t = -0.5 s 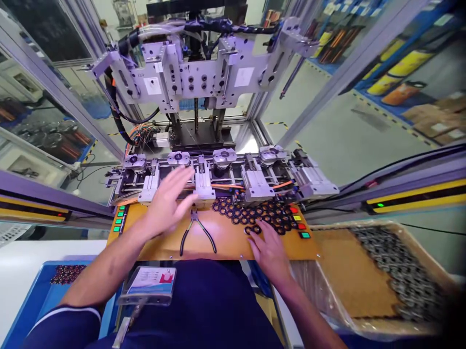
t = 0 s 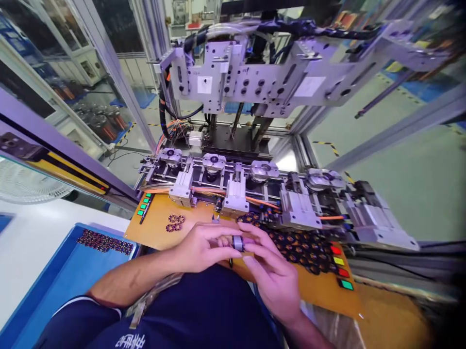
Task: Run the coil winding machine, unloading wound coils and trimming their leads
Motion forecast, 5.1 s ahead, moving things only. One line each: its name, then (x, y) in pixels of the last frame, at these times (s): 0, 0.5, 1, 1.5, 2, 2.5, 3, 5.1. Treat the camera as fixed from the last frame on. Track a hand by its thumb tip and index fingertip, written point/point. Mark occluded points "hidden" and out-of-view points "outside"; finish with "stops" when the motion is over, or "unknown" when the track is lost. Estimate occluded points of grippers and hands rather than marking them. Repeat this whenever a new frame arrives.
black ring stator core: (237, 243) (276, 163) (267, 163) stops
black ring stator core: hidden hidden hidden hidden hidden (303, 261) (279, 259) (331, 174)
left hand: (243, 255)/(246, 236) (203, 226)/(205, 212) (191, 225)/(195, 216) (192, 225)/(196, 216) (229, 200)/(237, 193) (259, 182)/(271, 171) (268, 266)/(274, 238) (158, 231)/(157, 220)
right hand: (242, 253)/(238, 250) (279, 168)/(273, 170) (273, 165)/(265, 167) (272, 164)/(264, 166) (283, 174)/(265, 169) (309, 270)/(303, 255) (284, 267)/(279, 263) (355, 186)/(330, 176)

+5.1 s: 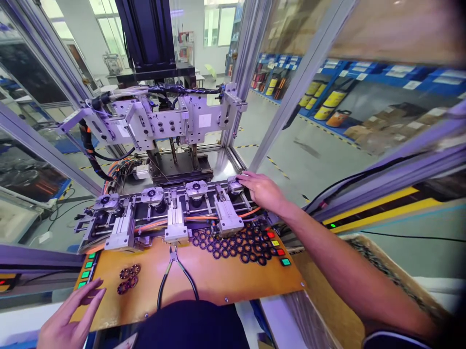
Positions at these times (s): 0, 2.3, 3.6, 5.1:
left hand: (99, 301)/(99, 286) outside outside outside
right hand: (251, 185)/(237, 182) outside outside outside

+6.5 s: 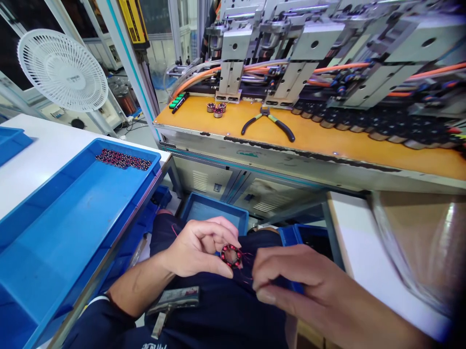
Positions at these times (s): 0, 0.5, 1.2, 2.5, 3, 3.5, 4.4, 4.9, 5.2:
red wire-wound coil: (232, 256) (236, 264) (241, 251) (243, 256) (240, 240) (238, 240) (236, 235) stops
left hand: (234, 292)/(239, 247) (232, 289)/(245, 255) (241, 273)/(245, 240) (220, 292)/(221, 244) (232, 284)/(234, 239) (230, 260)/(237, 241) (240, 253)/(223, 234) (240, 252)/(235, 231) (233, 238)/(231, 225)
right hand: (254, 275)/(256, 282) (254, 273)/(248, 267) (260, 253)/(253, 259) unknown

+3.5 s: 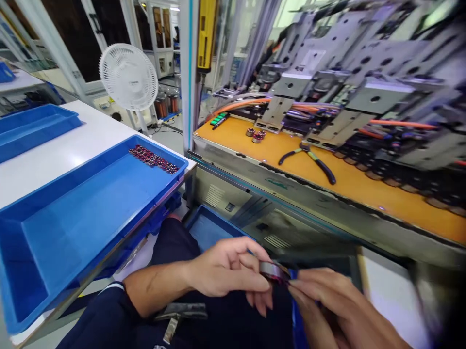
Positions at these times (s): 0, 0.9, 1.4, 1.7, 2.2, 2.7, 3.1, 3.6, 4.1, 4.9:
green-black handled cutting pliers: (305, 155) (305, 155) (305, 155) (305, 155) (305, 155) (305, 155) (305, 155) (305, 155) (304, 160) (263, 295)
red wire-wound coil: (274, 271) (272, 265) (273, 263) (275, 266) (266, 264) (273, 269) (254, 258) (251, 248) (231, 226) (248, 242)
left hand: (267, 290)/(270, 271) (276, 286)/(257, 259) (273, 284)/(275, 261) (270, 268)/(267, 253) (282, 288)/(284, 254) (275, 285)/(284, 266) (262, 273)/(276, 263) (249, 263)/(263, 261) (230, 237)/(238, 234) (244, 251)/(257, 246)
right hand: (295, 285)/(289, 283) (295, 272)/(295, 277) (279, 276)/(279, 292) (273, 276)/(259, 266) (270, 274)/(273, 267) (280, 282)/(282, 281) (343, 311)/(322, 285) (291, 208)/(287, 211) (292, 177)/(305, 162) (267, 335)/(268, 284)

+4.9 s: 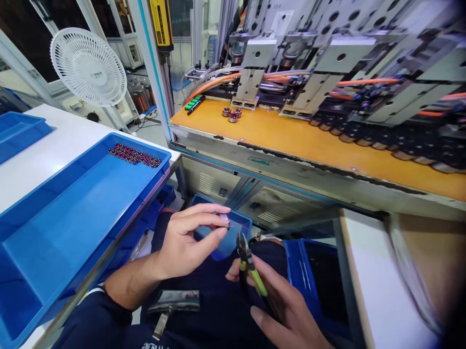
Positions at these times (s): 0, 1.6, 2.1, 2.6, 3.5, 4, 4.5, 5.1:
green-black handled cutting pliers: (250, 269) hidden hidden (246, 267) (289, 127) (281, 125) (275, 124) (275, 124)
red wire-wound coil: (224, 222) (223, 230) (222, 228) (219, 227) (169, 243) (129, 177) (136, 165) hidden
left hand: (222, 232)/(232, 224) (219, 238)/(228, 226) (218, 237)/(225, 225) (215, 236)/(221, 223) (169, 245)/(172, 234) (133, 172)/(134, 171) (141, 164)/(138, 161) (207, 130)/(204, 116)

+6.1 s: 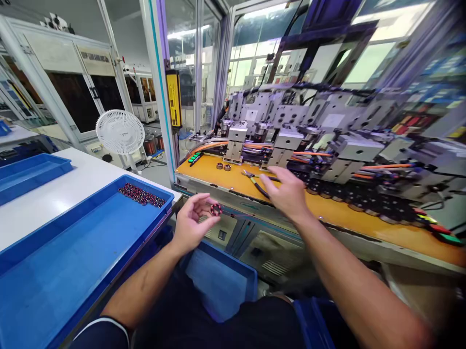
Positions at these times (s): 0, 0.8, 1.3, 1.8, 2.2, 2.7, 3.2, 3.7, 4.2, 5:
red wire-wound coil: (216, 209) (221, 263) (224, 273) (229, 281) (228, 291) (231, 297) (233, 309) (233, 306) (231, 293) (230, 304)
left hand: (219, 217)/(209, 195) (220, 277)/(211, 237) (224, 291)/(216, 242) (225, 294)/(233, 271) (228, 305)/(233, 276) (230, 311)/(237, 284) (228, 322)/(238, 293) (230, 320)/(241, 294) (229, 311)/(235, 280) (229, 340)/(237, 286)
right hand: (261, 178)/(264, 171) (229, 300)/(235, 291) (241, 282)/(238, 288) (247, 278)/(243, 286) (244, 278)/(254, 302) (245, 284)/(247, 289) (228, 277)/(233, 282) (226, 272)/(236, 286) (239, 279)/(246, 294) (238, 297)/(246, 319)

